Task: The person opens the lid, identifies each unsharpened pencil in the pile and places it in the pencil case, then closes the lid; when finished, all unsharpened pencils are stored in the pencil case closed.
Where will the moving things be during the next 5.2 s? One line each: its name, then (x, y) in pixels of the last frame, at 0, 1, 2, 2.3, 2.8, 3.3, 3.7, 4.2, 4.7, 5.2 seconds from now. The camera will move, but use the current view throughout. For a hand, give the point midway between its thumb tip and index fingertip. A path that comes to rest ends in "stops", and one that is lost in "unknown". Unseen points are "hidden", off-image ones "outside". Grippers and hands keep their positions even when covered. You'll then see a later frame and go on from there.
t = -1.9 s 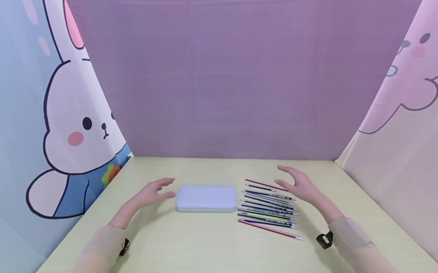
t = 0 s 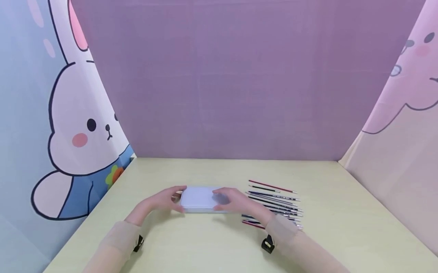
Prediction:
right hand: (212, 200) (213, 197) (211, 191) (211, 191) (210, 192) (210, 190) (213, 188) (227, 178) (229, 175) (232, 170)

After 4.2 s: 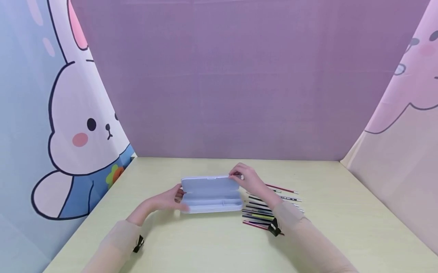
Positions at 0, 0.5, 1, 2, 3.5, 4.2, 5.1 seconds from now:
right hand: (227, 178) (229, 175) (233, 170) (233, 173) (277, 179) (285, 188) (286, 193)

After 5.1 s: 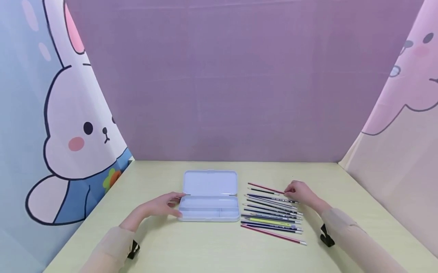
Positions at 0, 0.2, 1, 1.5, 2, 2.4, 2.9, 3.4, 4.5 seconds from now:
red unsharpened pencil: (271, 189) (271, 190) (273, 180) (269, 178) (252, 182) (239, 186) (223, 190) (213, 197) (209, 201)
right hand: (284, 195) (284, 195) (286, 186) (283, 183) (268, 186) (255, 188) (239, 192) (229, 196) (222, 197)

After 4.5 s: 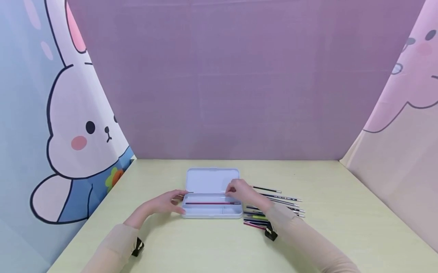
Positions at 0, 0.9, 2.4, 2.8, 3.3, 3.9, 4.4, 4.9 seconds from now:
navy pencil with white markings: (275, 196) (275, 196) (275, 196) (275, 196) (274, 197) (275, 196) (274, 192) (272, 186)
right hand: (224, 195) (239, 189) (281, 192) (283, 196) (283, 200) (286, 199) (285, 195) (284, 189)

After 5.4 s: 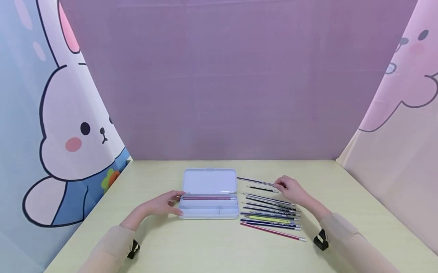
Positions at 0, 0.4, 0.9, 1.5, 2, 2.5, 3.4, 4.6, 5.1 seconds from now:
navy pencil with white markings: (261, 182) (252, 187) (239, 188) (224, 189) (216, 194) (210, 199) stops
right hand: (274, 187) (265, 187) (253, 189) (238, 189) (230, 193) (223, 199) (218, 201) (230, 189) (242, 188)

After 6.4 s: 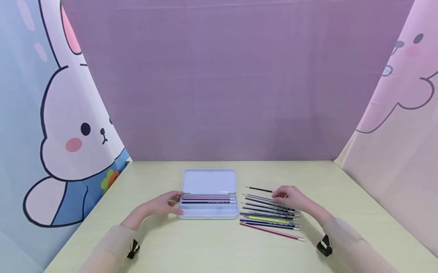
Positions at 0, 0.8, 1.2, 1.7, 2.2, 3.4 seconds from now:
black unsharpened pencil: (270, 203) (270, 203) (269, 203) (270, 203) (269, 202) (258, 190)
right hand: (272, 199) (278, 206) (279, 207) (278, 207) (278, 204) (270, 194)

